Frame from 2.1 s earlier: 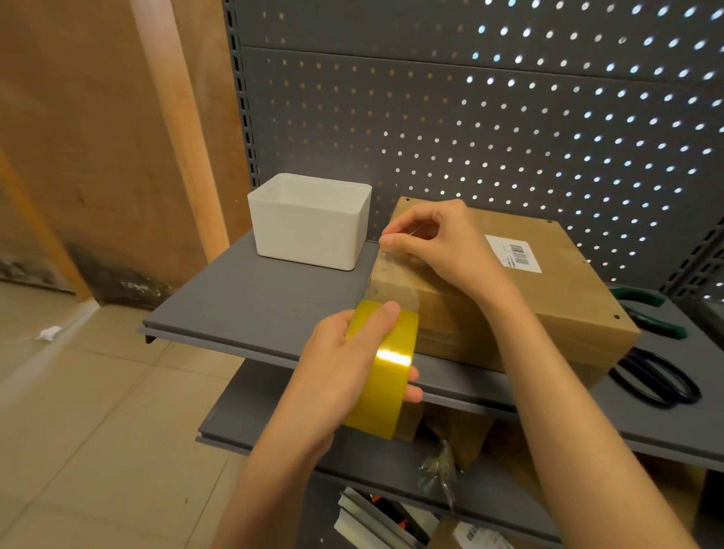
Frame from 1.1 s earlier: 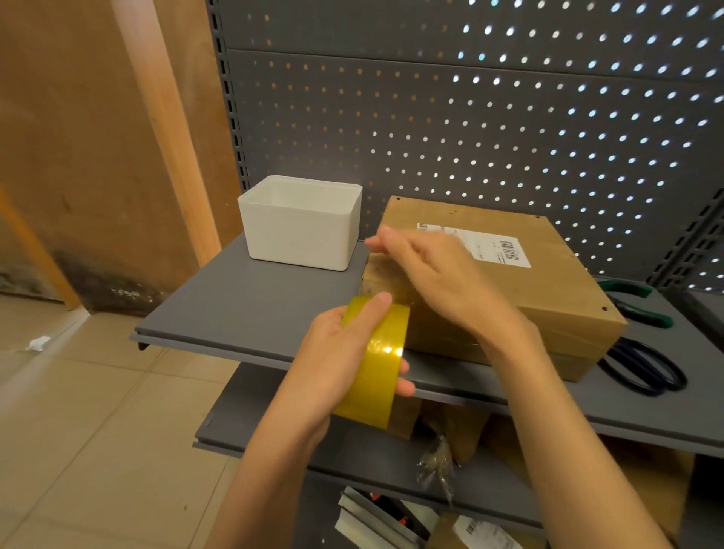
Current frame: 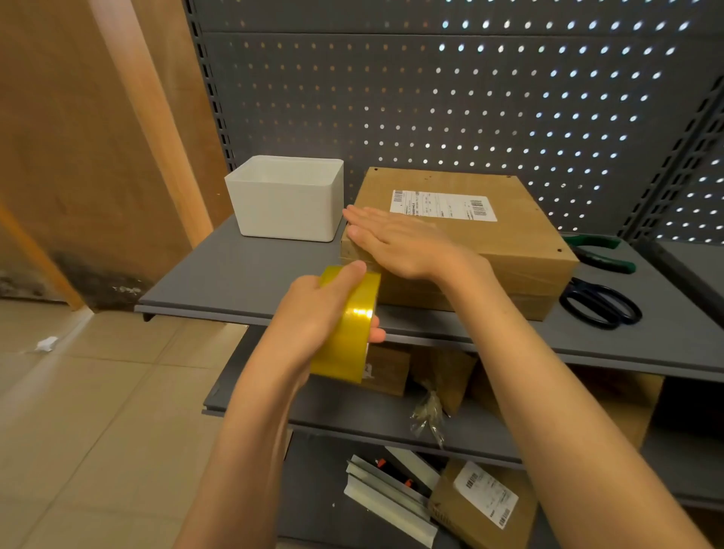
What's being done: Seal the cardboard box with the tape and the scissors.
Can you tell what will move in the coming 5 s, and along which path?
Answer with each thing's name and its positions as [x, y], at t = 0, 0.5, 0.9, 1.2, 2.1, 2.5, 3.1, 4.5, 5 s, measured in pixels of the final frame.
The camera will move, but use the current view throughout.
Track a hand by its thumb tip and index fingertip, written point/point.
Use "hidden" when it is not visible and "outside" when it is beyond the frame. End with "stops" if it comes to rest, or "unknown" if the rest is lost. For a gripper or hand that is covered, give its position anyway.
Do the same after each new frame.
yellow tape roll: [343, 325] [344, 354] [343, 355] [337, 358] stops
dark-handled scissors: [593, 300] [593, 300] [593, 300] [593, 300] [593, 300] [593, 300] [593, 300] [584, 205] [464, 298]
left hand: [366, 257]/[361, 286] [358, 285]/[356, 315] [354, 284]/[332, 287] [346, 278]/[329, 289] [335, 281]/[335, 279] [331, 272]/[336, 275] [333, 267]/[340, 272] [341, 267]/[349, 262] [337, 270]/[350, 265]
right hand: [350, 228]/[343, 206] [348, 226]/[342, 206] [345, 233]/[340, 204] [344, 232]/[340, 205] [345, 229]/[342, 204] [346, 230]/[341, 204] [398, 207]/[396, 188] [545, 225]/[587, 214] [433, 327]/[482, 292]

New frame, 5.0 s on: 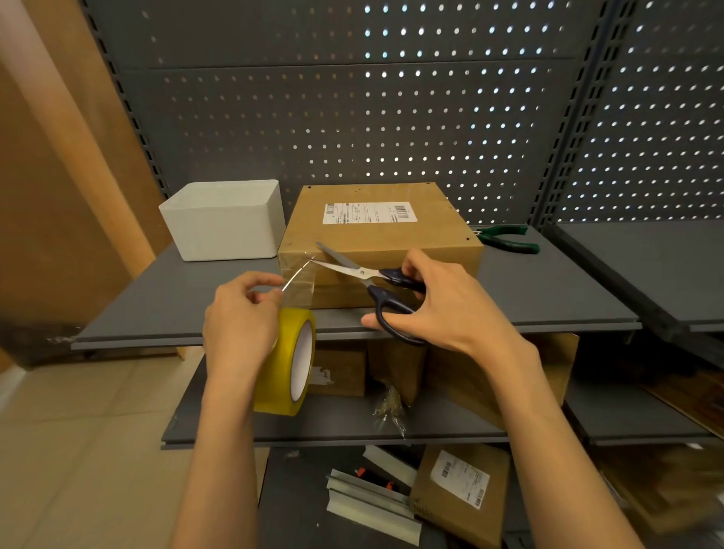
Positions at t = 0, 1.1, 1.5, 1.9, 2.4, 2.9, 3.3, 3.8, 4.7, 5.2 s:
yellow tape roll: [283, 361] [283, 361] [282, 361] [279, 362] [272, 364] [304, 340] [363, 333] [369, 336] [205, 298] [182, 288]
dark-handled scissors: [382, 288] [353, 302] [352, 304] [348, 306] [331, 306] [474, 222] [512, 282] [494, 297] [504, 299] [504, 299]
left hand: [275, 280]/[286, 274] [271, 279]/[281, 278] [270, 276]/[275, 278] [265, 280]/[269, 288] [247, 290]/[252, 300] [283, 262]/[278, 272] [351, 253]/[349, 267] [351, 262]/[352, 273] [207, 251]/[197, 258] [235, 277]/[220, 280]
right hand: [363, 318]/[403, 283] [334, 325]/[369, 310] [335, 327]/[369, 314] [335, 331]/[370, 320] [316, 331]/[351, 313] [457, 226]/[487, 242] [505, 288]/[534, 287] [500, 274]/[506, 272] [320, 262]/[310, 259] [329, 261]/[321, 260]

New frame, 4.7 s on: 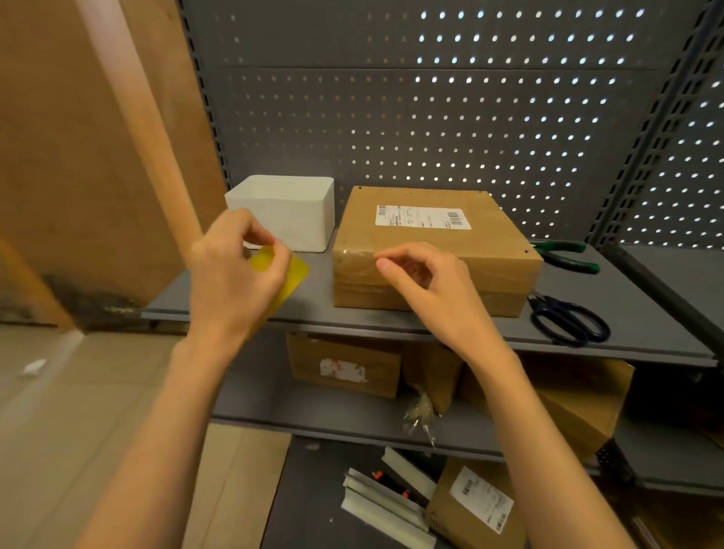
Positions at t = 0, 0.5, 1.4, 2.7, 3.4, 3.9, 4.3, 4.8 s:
yellow tape roll: [269, 283] [243, 272] [246, 276] [246, 276] [246, 276] [247, 273] [297, 250] [531, 326]
left hand: [275, 239]/[266, 245] [290, 267]/[276, 269] [324, 227]/[348, 226] [338, 256]/[342, 231] [275, 261]/[271, 229] [275, 270]/[265, 257] [314, 236]/[310, 248] [531, 309]/[532, 307]
right hand: [379, 260]/[369, 256] [386, 260]/[377, 258] [370, 232]/[363, 220] [356, 252]/[355, 231] [376, 264]/[373, 244] [337, 284]/[330, 271] [365, 204]/[359, 186] [519, 244]/[501, 235]

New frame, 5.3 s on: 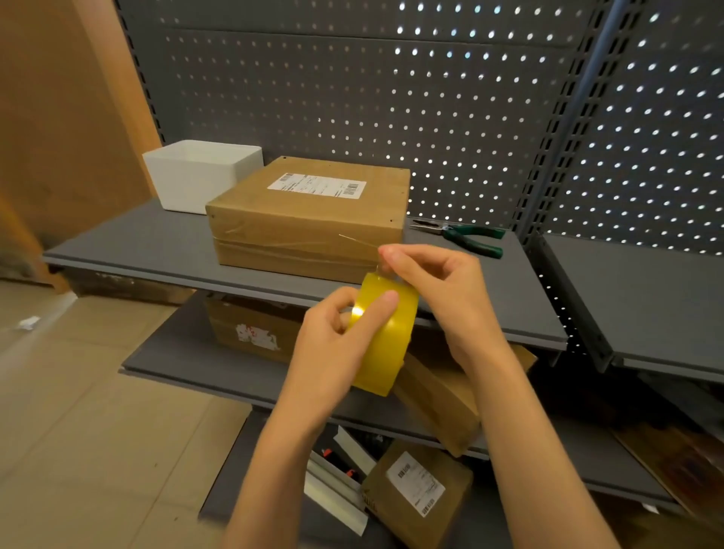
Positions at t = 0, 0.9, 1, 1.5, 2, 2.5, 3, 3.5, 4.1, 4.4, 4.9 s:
yellow tape roll: [379, 334] [355, 298] [355, 288] [356, 191] [332, 169] [339, 164] [337, 169] [338, 173] [324, 175] stops
left hand: [399, 296]/[397, 305] [382, 243]/[379, 290] [384, 233]/[366, 276] [422, 161]/[358, 172] [398, 176]/[359, 154] [401, 177]/[378, 158] [401, 173]/[376, 152] [403, 184]/[380, 150] [382, 194]/[368, 171] [385, 193]/[362, 170] [386, 190]/[371, 173]
right hand: [386, 253]/[378, 247] [402, 194]/[401, 185] [407, 192]/[407, 183] [450, 182]/[455, 179] [444, 202]/[439, 202] [423, 225]/[421, 228] [411, 231]/[406, 227] [379, 211]/[400, 189] [370, 222]/[399, 195] [369, 221]/[400, 194] [368, 222]/[386, 197]

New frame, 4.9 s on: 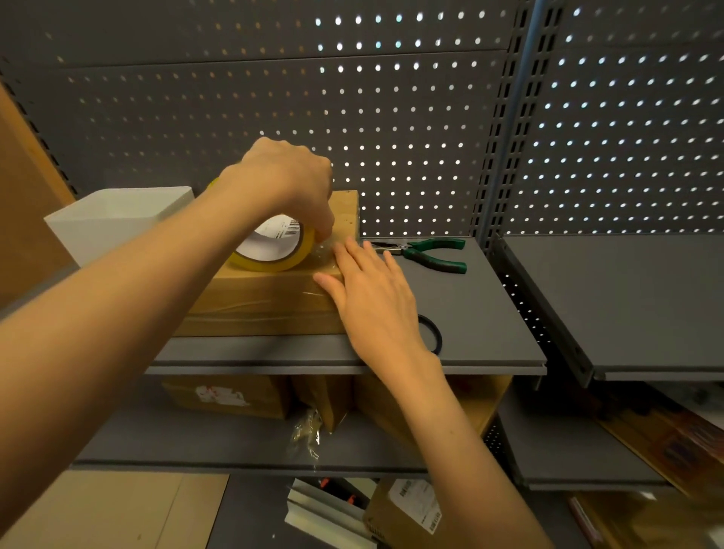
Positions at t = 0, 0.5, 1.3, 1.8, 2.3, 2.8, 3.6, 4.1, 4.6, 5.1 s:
yellow tape roll: [262, 224] [260, 218] [256, 219] [257, 219] [257, 221] [259, 222] [258, 222] [257, 222] [257, 223] [247, 225]
dark-handled scissors: [425, 329] [425, 329] [387, 324] [391, 280] [357, 308] [346, 350] [344, 330] [334, 317] [333, 322] [321, 319]
left hand: [332, 227]/[312, 210] [331, 225]/[314, 208] [325, 231]/[319, 206] [327, 230]/[319, 210] [326, 233]/[319, 213] [330, 232]/[319, 213] [330, 228]/[318, 210] [331, 225]/[318, 210] [332, 224]/[319, 208] [319, 217]/[295, 206]
right hand: [316, 270]/[334, 234] [317, 270]/[327, 242] [384, 327]/[410, 312] [384, 277]/[375, 291] [373, 285]/[323, 329] [337, 323]/[311, 382] [338, 298]/[314, 362] [329, 284]/[310, 343] [320, 291]/[315, 344] [305, 289]/[304, 342]

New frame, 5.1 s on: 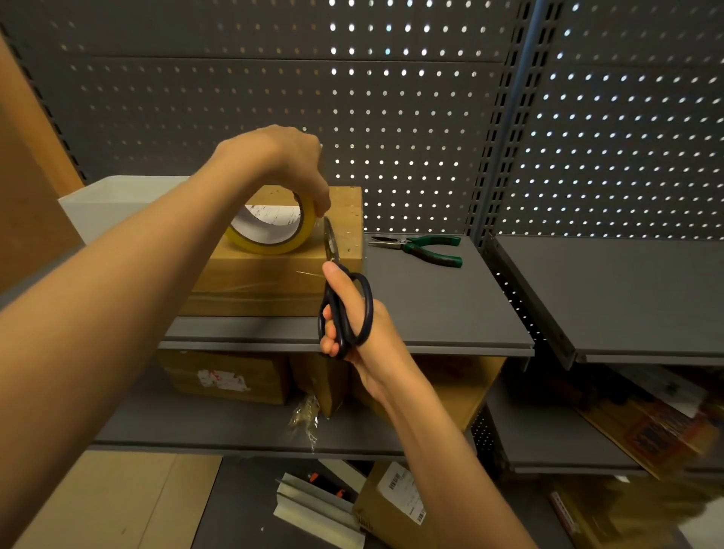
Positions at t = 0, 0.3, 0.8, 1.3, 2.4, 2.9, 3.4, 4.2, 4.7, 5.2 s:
yellow tape roll: [268, 208] [261, 210] [249, 210] [240, 209] [92, 234] [109, 272] stops
dark-handled scissors: [339, 291] [334, 281] [411, 257] [393, 291] [410, 299] stops
left hand: [331, 207]/[307, 197] [321, 194]/[298, 191] [309, 183]/[282, 187] [298, 174]/[262, 182] [108, 246]/[95, 229] [118, 291]/[107, 275] [233, 216]/[256, 185] [342, 276]/[352, 230] [344, 275]/[359, 221] [339, 285]/[348, 245]
right hand: [321, 268]/[318, 317] [313, 268]/[327, 309] [410, 267]/[426, 262] [395, 284]/[405, 278] [232, 207]/[232, 202] [228, 221]/[231, 216] [301, 215]/[295, 205] [342, 276]/[365, 237] [346, 241]/[361, 212] [357, 228]/[359, 228]

